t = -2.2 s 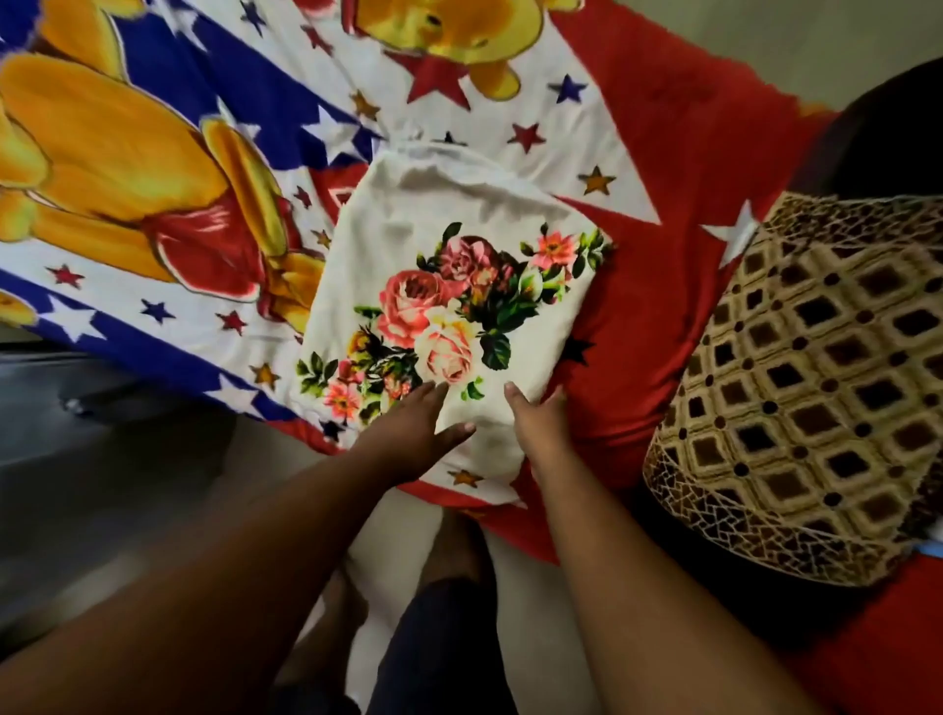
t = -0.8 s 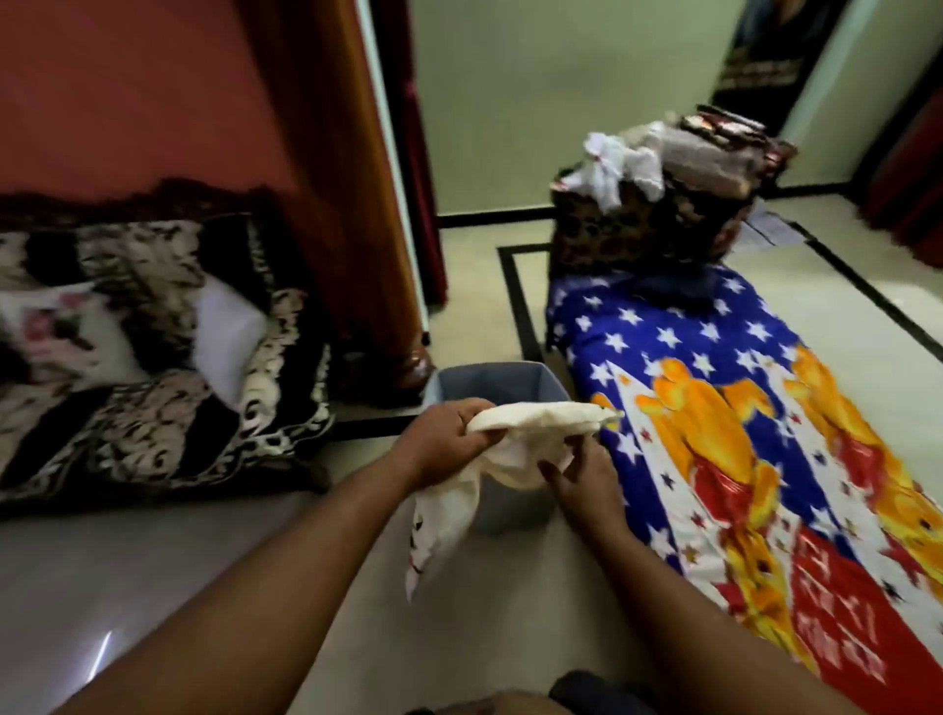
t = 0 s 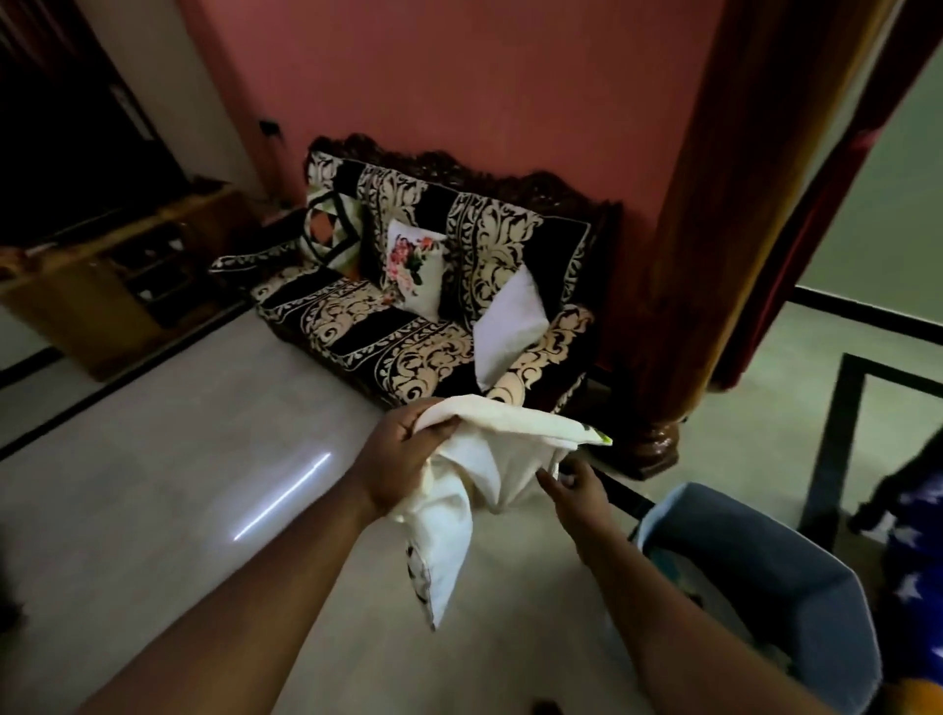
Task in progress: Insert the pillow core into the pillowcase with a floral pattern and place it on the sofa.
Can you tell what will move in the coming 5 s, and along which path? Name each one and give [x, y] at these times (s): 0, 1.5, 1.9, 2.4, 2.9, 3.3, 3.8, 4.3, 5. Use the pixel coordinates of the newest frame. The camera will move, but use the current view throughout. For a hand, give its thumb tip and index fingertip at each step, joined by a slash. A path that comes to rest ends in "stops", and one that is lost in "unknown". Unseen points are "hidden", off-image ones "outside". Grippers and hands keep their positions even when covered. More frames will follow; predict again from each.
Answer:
white floral pillowcase: [474, 464] [375, 356] [369, 280] [363, 327] [376, 303] [371, 275] [408, 281] [443, 276] [410, 285]
left hand: [450, 422]/[466, 408] [352, 309]/[366, 299] [333, 261]/[337, 250] [337, 344]/[316, 350] [357, 277]/[359, 282] [355, 246]/[348, 239] [389, 247]/[388, 258] [427, 262]/[427, 267] [391, 271]/[391, 277]
right hand: [535, 471]/[549, 461] [421, 375]/[438, 397] [410, 307]/[396, 350] [391, 303]/[393, 303] [395, 262]/[385, 257] [423, 240]/[427, 246] [439, 265]/[445, 265] [500, 288]/[527, 286] [489, 307]/[507, 300]

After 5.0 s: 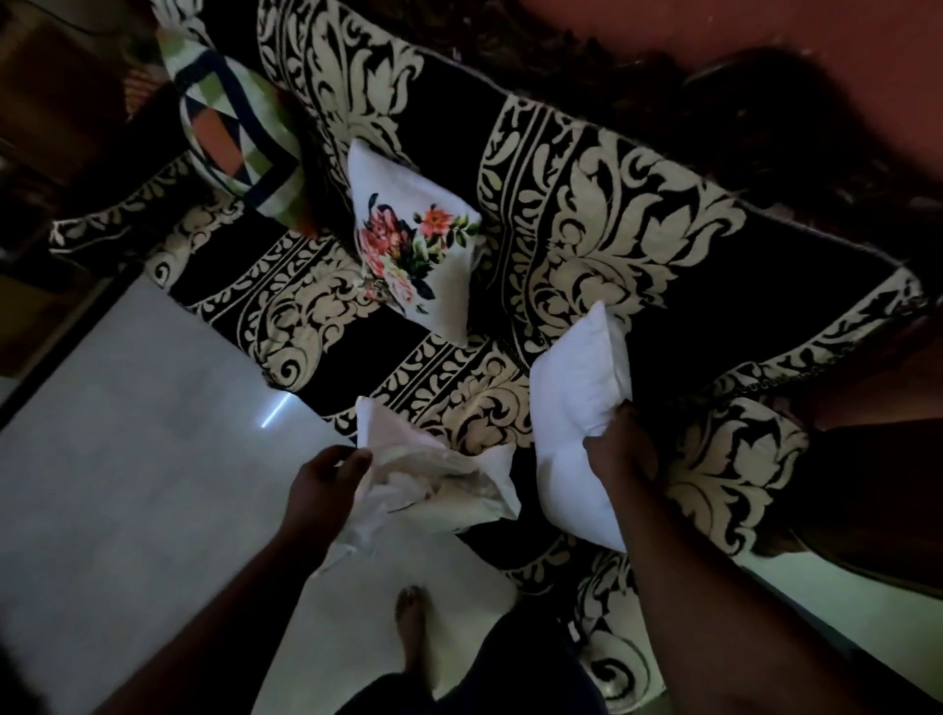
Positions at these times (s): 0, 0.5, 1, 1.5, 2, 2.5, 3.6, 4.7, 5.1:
white floral pillowcase: [420, 484] [249, 541] [62, 603] [31, 689] outside outside outside outside outside
plain white pillow core: [582, 427] [495, 476] [327, 533] [273, 573] [260, 599] [251, 552] [240, 588] [205, 653] [224, 654]
left hand: [367, 452]/[370, 461] [164, 483]/[179, 485] outside outside outside outside outside outside outside
right hand: [588, 439]/[624, 413] [462, 560]/[515, 488] outside/[298, 640] outside/[53, 707] outside outside/[109, 629] outside/[74, 623] outside outside

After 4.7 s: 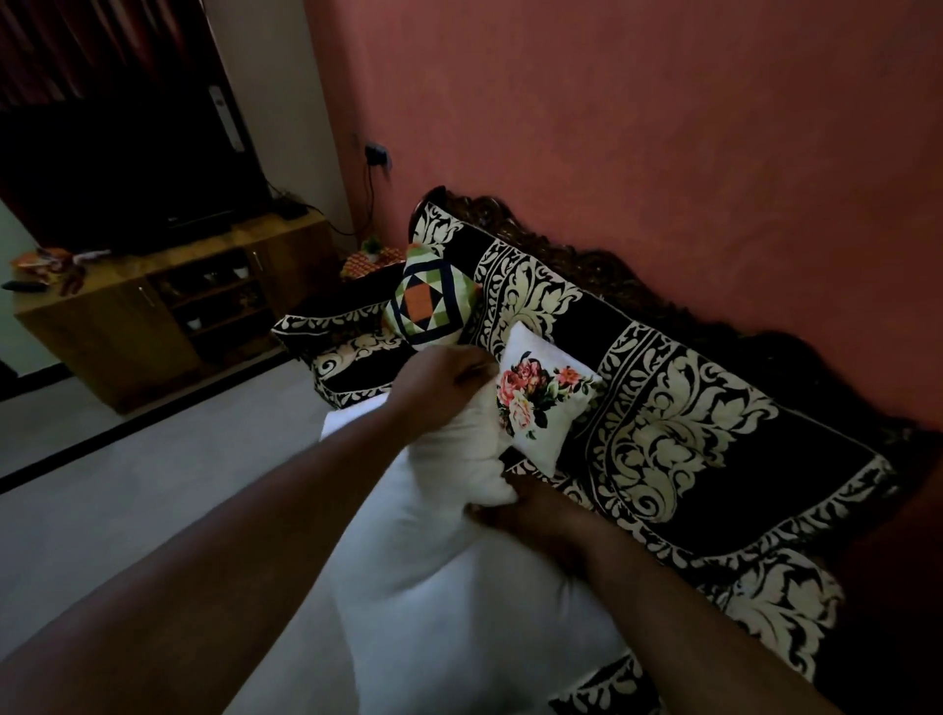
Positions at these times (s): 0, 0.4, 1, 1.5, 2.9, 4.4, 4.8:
white floral pillowcase: [442, 420] [429, 418] [477, 424] [493, 372] [515, 352] [524, 341] [534, 359]
plain white pillow core: [457, 553] [463, 563] [488, 558] [504, 527] [511, 498] [539, 506] [555, 504]
left hand: [494, 367]/[499, 362] [444, 343]/[434, 349] [454, 426]/[463, 408] [476, 413]/[467, 391] [466, 389]/[446, 353] [558, 427]/[561, 400] [555, 473]/[525, 477]
right hand: [465, 509]/[469, 485] [445, 524]/[446, 494] [501, 476]/[495, 464] [518, 456]/[517, 439] [576, 423]/[573, 417] [567, 405]/[560, 396] [628, 391]/[621, 376]

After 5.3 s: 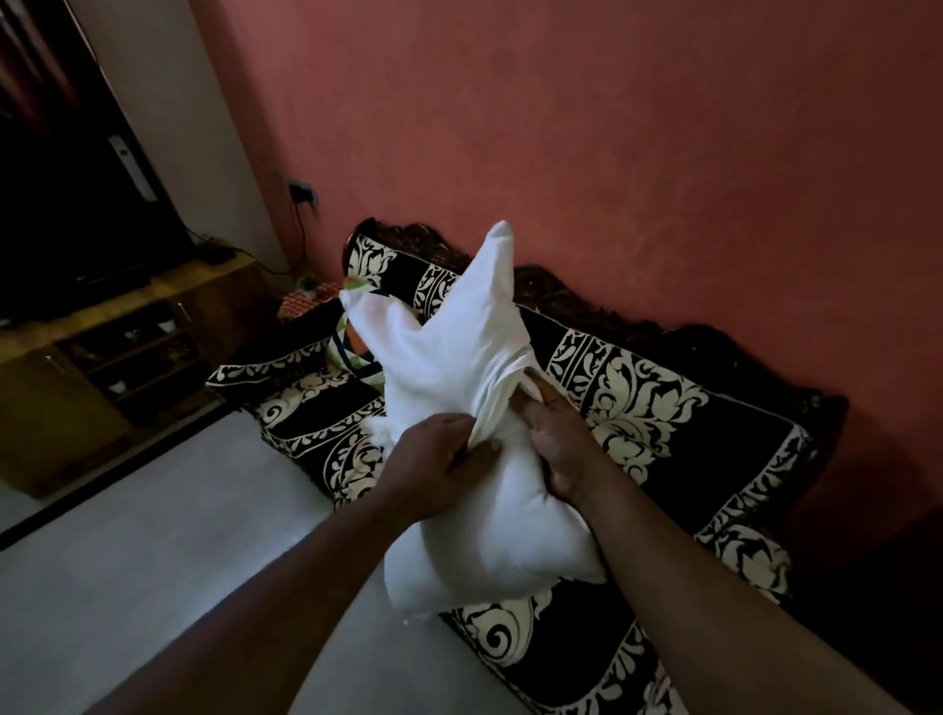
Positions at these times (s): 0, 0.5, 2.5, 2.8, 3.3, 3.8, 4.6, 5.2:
white floral pillowcase: [445, 354] [353, 447] [390, 382] [385, 402] [397, 417] [434, 450] [499, 431] [400, 533]
plain white pillow core: [494, 523] [480, 464] [495, 489] [493, 473] [511, 496] [575, 453] [634, 405] [496, 503]
left hand: [501, 440]/[464, 455] [410, 391]/[410, 422] [381, 428]/[398, 434] [400, 426]/[402, 440] [437, 410]/[422, 413] [573, 508]/[570, 517] [566, 543]/[543, 567] [471, 415]/[485, 437]
right hand: [500, 386]/[497, 370] [473, 514]/[543, 423] [554, 474]/[524, 498] [477, 544]/[552, 476] [519, 456]/[546, 428] [548, 448]/[552, 436] [618, 393]/[628, 396] [494, 570]/[522, 472]

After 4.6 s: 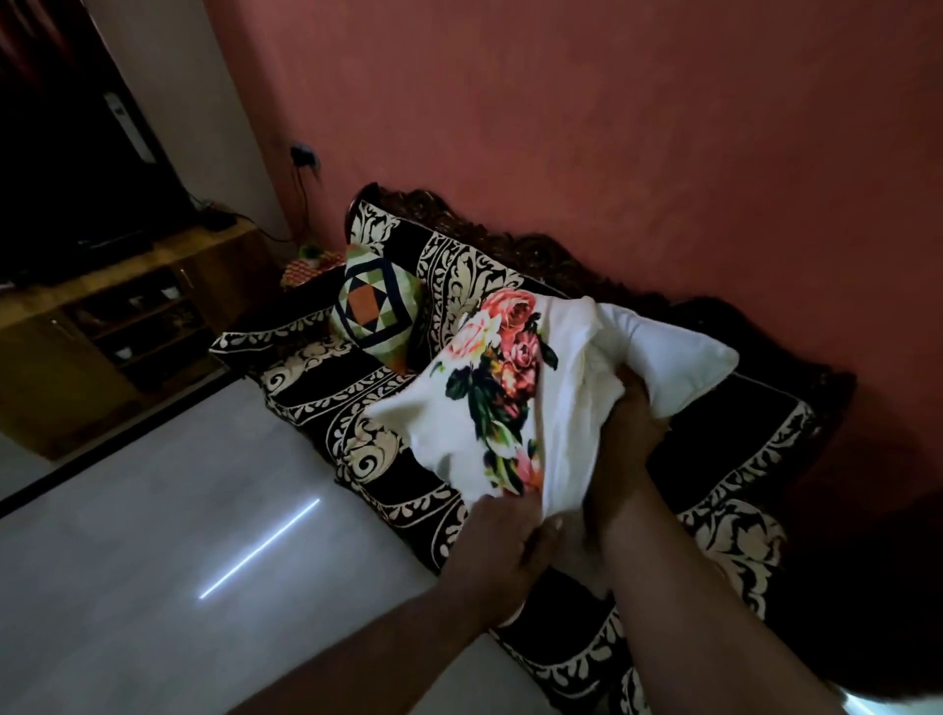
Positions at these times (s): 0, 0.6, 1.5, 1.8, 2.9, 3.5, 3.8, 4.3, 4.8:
white floral pillowcase: [494, 398] [392, 497] [400, 444] [392, 469] [388, 407] [481, 424] [489, 400] [464, 394] [451, 526]
plain white pillow core: [634, 376] [490, 470] [496, 490] [501, 567] [527, 461] [614, 395] [583, 417] [607, 448] [554, 484]
left hand: [557, 510]/[533, 533] [465, 381]/[479, 404] [427, 448]/[430, 467] [517, 454]/[501, 471] [497, 437]/[473, 453] [543, 550]/[534, 564] [494, 451]/[468, 448] [618, 471]/[604, 459] [509, 417]/[492, 431]
right hand: [618, 362]/[629, 367] [486, 535]/[517, 440] [492, 497]/[533, 454] [492, 457]/[522, 421] [479, 490]/[483, 483] [573, 420]/[594, 427] [544, 437]/[563, 432] [539, 481]/[527, 479] [530, 420]/[584, 375]

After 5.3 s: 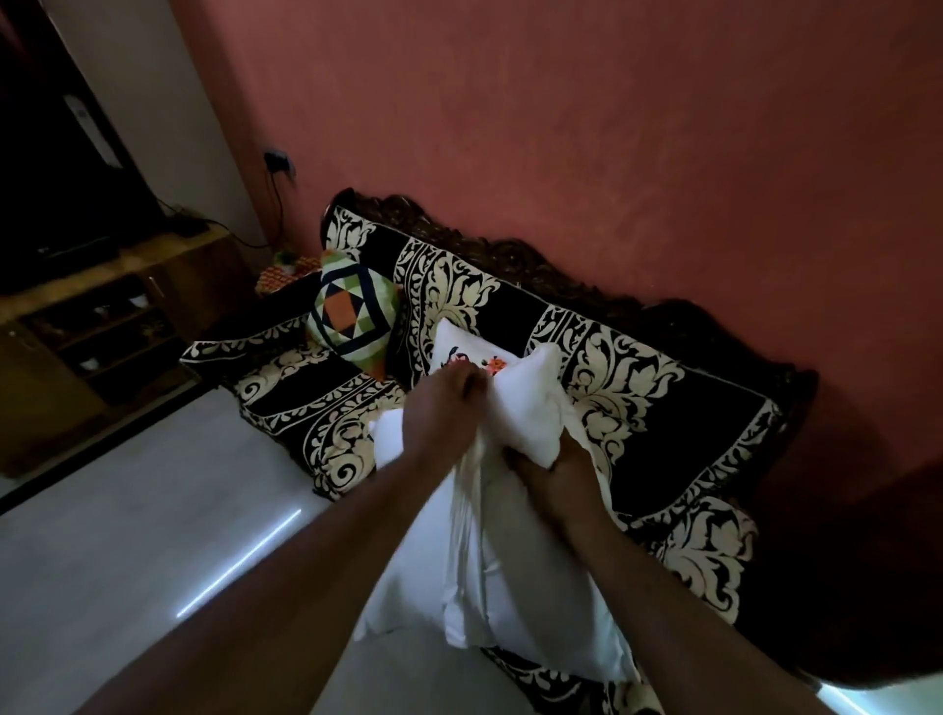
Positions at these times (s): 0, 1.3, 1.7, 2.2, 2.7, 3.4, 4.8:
white floral pillowcase: [420, 545] [536, 411] [567, 569] [625, 511] [635, 529] [773, 651] [780, 586]
plain white pillow core: [523, 509] [608, 454] [636, 505] [664, 484] [691, 542] [735, 576] [848, 547]
left hand: [475, 378]/[480, 387] [564, 487]/[542, 506] [630, 431]/[614, 454] [614, 472]/[566, 459] [661, 492]/[660, 514] [669, 594]/[640, 584] [702, 493]/[701, 495]
right hand: [508, 449]/[522, 422] [642, 393]/[671, 385] [633, 571]/[672, 460] [664, 470]/[687, 466] [721, 515]/[722, 515] [747, 600]/[757, 542] [899, 596]/[915, 637]

